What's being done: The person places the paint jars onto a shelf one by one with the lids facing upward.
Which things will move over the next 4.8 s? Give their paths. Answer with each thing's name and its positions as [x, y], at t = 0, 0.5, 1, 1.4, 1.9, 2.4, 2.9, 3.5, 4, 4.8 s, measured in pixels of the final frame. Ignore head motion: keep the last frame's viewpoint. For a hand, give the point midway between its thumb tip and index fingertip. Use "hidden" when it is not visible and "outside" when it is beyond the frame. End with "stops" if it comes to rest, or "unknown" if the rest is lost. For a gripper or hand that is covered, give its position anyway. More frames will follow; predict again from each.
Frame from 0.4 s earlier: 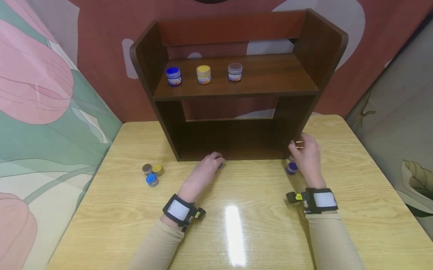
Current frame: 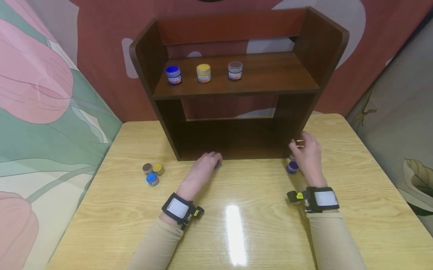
left hand: [219, 164] [223, 162] [222, 163] [224, 165] [222, 168] [222, 169] [221, 170] [220, 169] [220, 167] [224, 156]

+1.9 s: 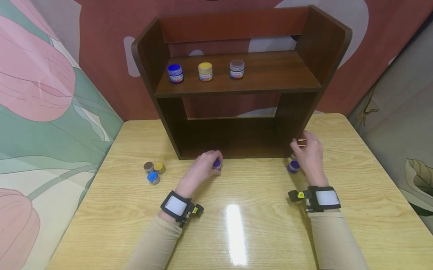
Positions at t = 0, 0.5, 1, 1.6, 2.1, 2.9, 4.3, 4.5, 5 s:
purple-lidded paint jar: [216, 164] [216, 166] [215, 167] [216, 167] [216, 165] [221, 155] [222, 145] [222, 144] [221, 140]
left hand: [224, 167] [223, 168] [222, 169] [221, 168] [221, 166] [225, 155] [225, 146] [225, 145] [224, 142]

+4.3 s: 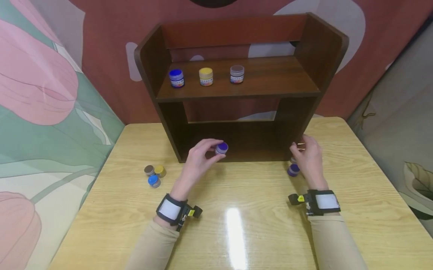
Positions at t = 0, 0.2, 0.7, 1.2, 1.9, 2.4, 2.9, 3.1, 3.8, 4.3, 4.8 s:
purple-lidded paint jar: [222, 149] [222, 148] [221, 145] [225, 135] [239, 119] [245, 109] [250, 101] [253, 97] [267, 88] [271, 83] [272, 79]
left hand: [225, 150] [225, 149] [225, 145] [229, 134] [244, 119] [248, 108] [255, 100] [259, 97] [273, 90] [278, 84] [279, 78]

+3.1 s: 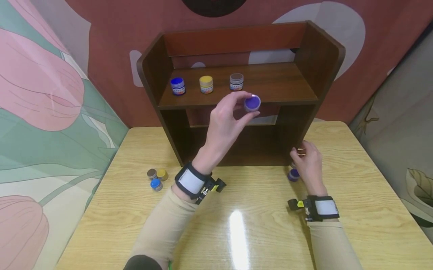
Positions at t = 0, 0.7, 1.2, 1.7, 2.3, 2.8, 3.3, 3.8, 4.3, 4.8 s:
purple-lidded paint jar: [252, 103] [265, 95] [270, 90] [271, 86] [272, 83] stops
left hand: [257, 105] [271, 97] [276, 92] [277, 85] [279, 83] [278, 83] [277, 82] [278, 82] [272, 84] unknown

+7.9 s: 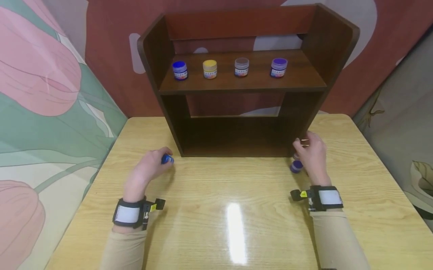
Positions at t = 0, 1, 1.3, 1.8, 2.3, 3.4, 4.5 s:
light-blue-lidded paint jar: [167, 160] [186, 164] [185, 166] [187, 169] [187, 169] [189, 163] [194, 159]
left hand: [174, 159] [192, 165] [191, 168] [191, 170] [192, 170] [195, 163] [199, 159]

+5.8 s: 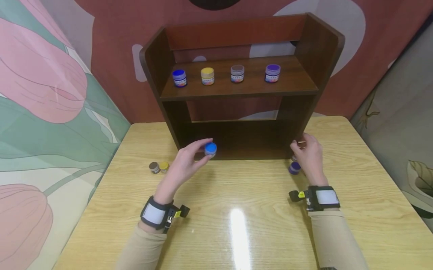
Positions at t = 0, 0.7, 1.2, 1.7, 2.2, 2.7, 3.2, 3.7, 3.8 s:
light-blue-lidded paint jar: [210, 150] [230, 138] [241, 124] [256, 109] [270, 98] [277, 92] [291, 85] [298, 79] [300, 78]
left hand: [214, 149] [233, 139] [245, 125] [259, 111] [272, 100] [281, 92] [294, 86] [303, 78] [304, 78]

